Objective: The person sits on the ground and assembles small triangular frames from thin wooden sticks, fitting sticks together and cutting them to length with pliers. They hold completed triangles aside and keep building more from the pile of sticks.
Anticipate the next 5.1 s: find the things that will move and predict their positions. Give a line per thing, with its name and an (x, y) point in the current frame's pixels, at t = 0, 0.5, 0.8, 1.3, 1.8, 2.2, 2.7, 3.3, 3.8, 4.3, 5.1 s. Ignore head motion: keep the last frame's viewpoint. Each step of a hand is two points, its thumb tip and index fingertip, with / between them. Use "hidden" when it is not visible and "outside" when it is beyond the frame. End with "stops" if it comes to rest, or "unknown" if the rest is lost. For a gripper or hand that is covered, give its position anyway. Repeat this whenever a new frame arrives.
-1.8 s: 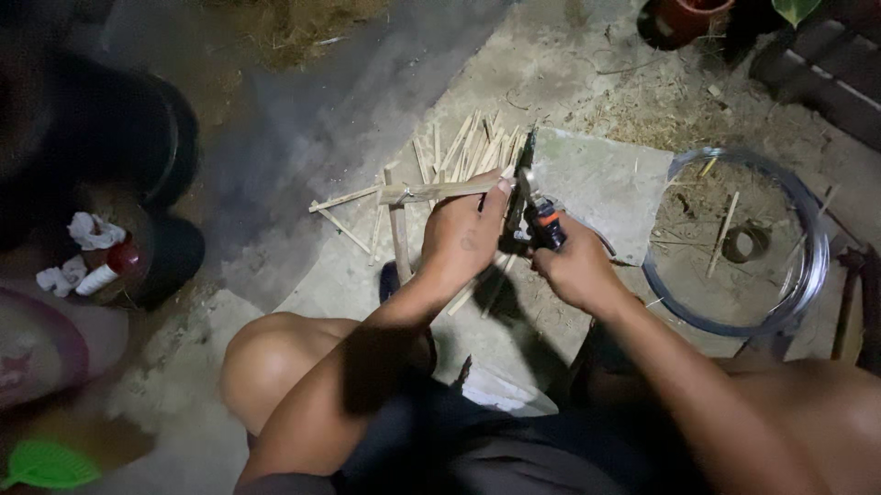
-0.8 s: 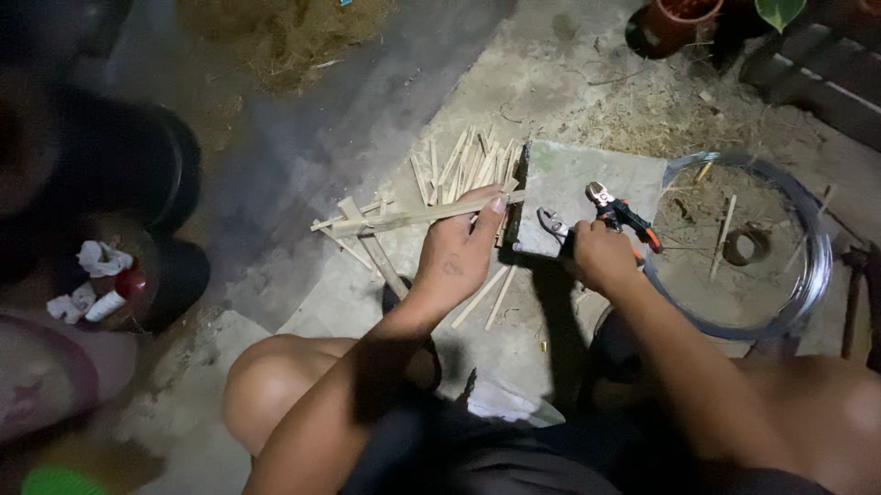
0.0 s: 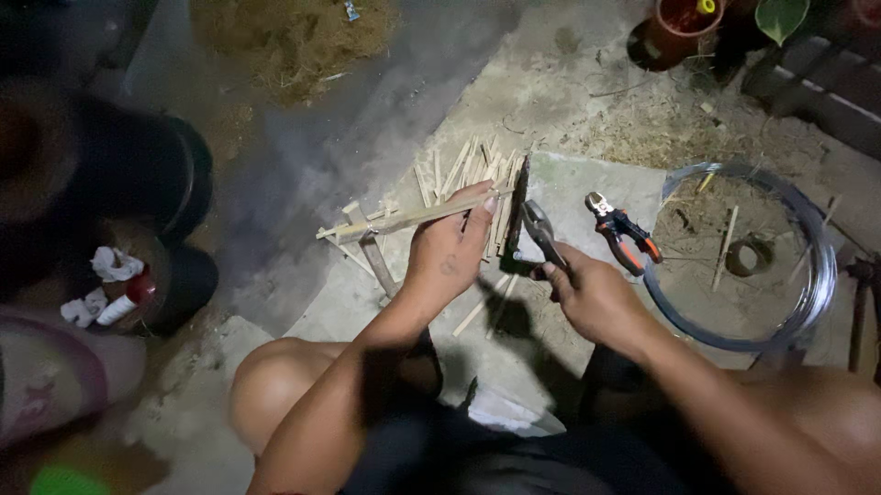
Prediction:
triangular wooden stick frame: (396, 227) (422, 227) (425, 226) (422, 243) (397, 231) (389, 219) (397, 225) (397, 228) (390, 219) (395, 217) (383, 211)
gray metal pliers: (545, 239) (550, 225) (547, 230) (536, 236) (548, 255) (546, 237) (533, 233) (525, 231) (526, 248) (524, 231) (525, 247)
right hand: (546, 273)/(539, 257) (551, 269)/(544, 216) (552, 270)/(541, 219) (549, 274)/(538, 247) (543, 282)/(529, 303) (542, 281)/(534, 237) (553, 278)/(542, 216) (555, 277)/(541, 222) (527, 277)/(511, 273) (550, 277)/(541, 213) (536, 273)/(514, 273)

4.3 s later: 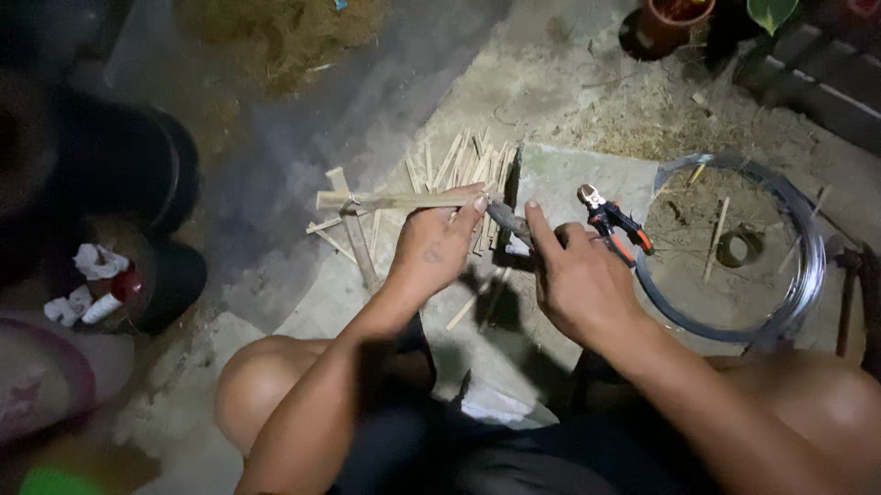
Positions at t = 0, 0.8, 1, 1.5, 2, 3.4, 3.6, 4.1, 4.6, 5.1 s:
gray metal pliers: (513, 224) (525, 239) (526, 239) (518, 221) (515, 220) (524, 246) (541, 218) (516, 220) (530, 214) (547, 220)
left hand: (479, 203)/(480, 189) (478, 195)/(486, 180) (478, 197)/(482, 180) (478, 197)/(478, 184) (477, 201)/(477, 190) (474, 189)/(483, 176) (475, 192)/(486, 185) (475, 190)/(495, 190) (470, 191)/(492, 207) (469, 191)/(489, 185)
right hand: (542, 270)/(533, 205) (529, 265)/(506, 266) (535, 265)/(511, 262) (540, 259)/(542, 202) (553, 258)/(537, 200) (535, 262)/(505, 262) (537, 247)/(526, 242) (528, 251)/(525, 223) (544, 246)/(537, 218) (541, 246)/(536, 231)

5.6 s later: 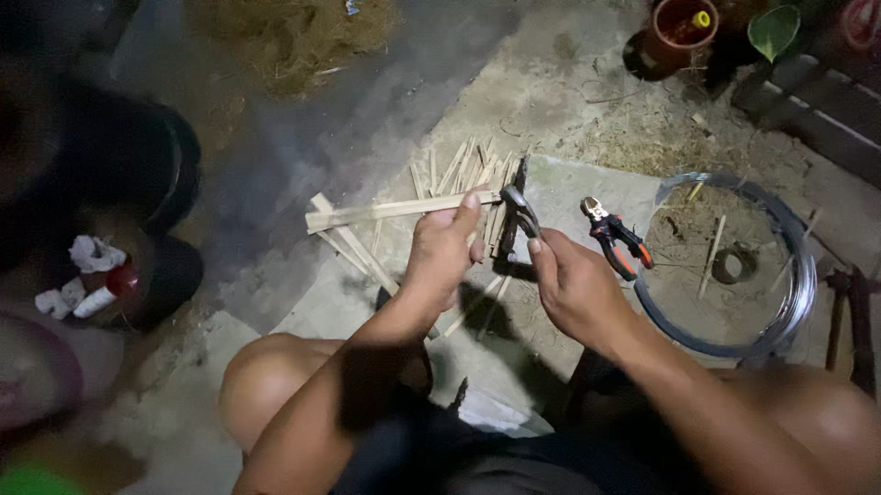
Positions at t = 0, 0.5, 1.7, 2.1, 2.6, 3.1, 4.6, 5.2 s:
triangular wooden stick frame: (385, 220) (389, 219) (438, 206) (464, 195) (360, 151) (383, 149) (360, 235) (344, 208)
gray metal pliers: (524, 217) (553, 227) (560, 204) (580, 204) (599, 186) (583, 191) (628, 240) (614, 247)
left hand: (473, 195)/(493, 189) (477, 199)/(495, 195) (518, 233)/(526, 257) (514, 214)/(508, 231) (376, 142)/(377, 132) (442, 181)/(441, 175) (396, 235)/(383, 220) (381, 212)/(368, 208)
right hand: (539, 248)/(537, 243) (552, 250)/(546, 241) (541, 245)/(542, 229) (547, 239)/(552, 227) (578, 212)/(573, 209) (564, 219)/(563, 211) (625, 270)/(616, 269) (609, 273)/(603, 280)

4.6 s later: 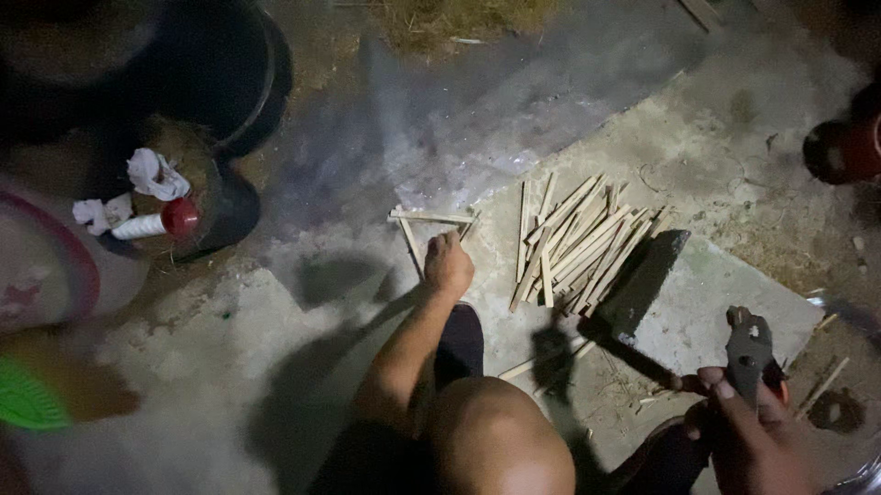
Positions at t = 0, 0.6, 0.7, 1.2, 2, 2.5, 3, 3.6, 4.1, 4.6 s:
triangular wooden stick frame: (435, 234) (426, 197) (429, 197) (432, 192) (435, 201) stops
gray metal pliers: (746, 360) (730, 356) (724, 352) (692, 340) (708, 343) stops
thin wooden stick: hidden hidden hidden hidden (516, 260) (529, 282) (514, 265) (659, 292) (625, 311) (625, 303)
pair of thin wooden sticks: (548, 362) (548, 362) (548, 362) (548, 362) (548, 362) (541, 365) (549, 345) (729, 320) (683, 346) (664, 335)
left hand: (465, 241)/(457, 220) (457, 210)/(443, 200) (464, 213)/(450, 199) (459, 208)/(449, 193) (523, 268)/(510, 256) (551, 300)/(549, 293) (530, 267)/(545, 256) (681, 293)/(694, 284) (645, 319)/(651, 307) (645, 316)/(653, 297)
right hand: (721, 384)/(707, 375) (705, 383)/(688, 381) (698, 378)/(685, 384) (677, 366)/(693, 361) (648, 369)/(682, 344) (544, 337)/(569, 345) (537, 326)/(544, 320) (726, 291)/(723, 279) (693, 324)/(682, 306) (662, 317)/(659, 305)

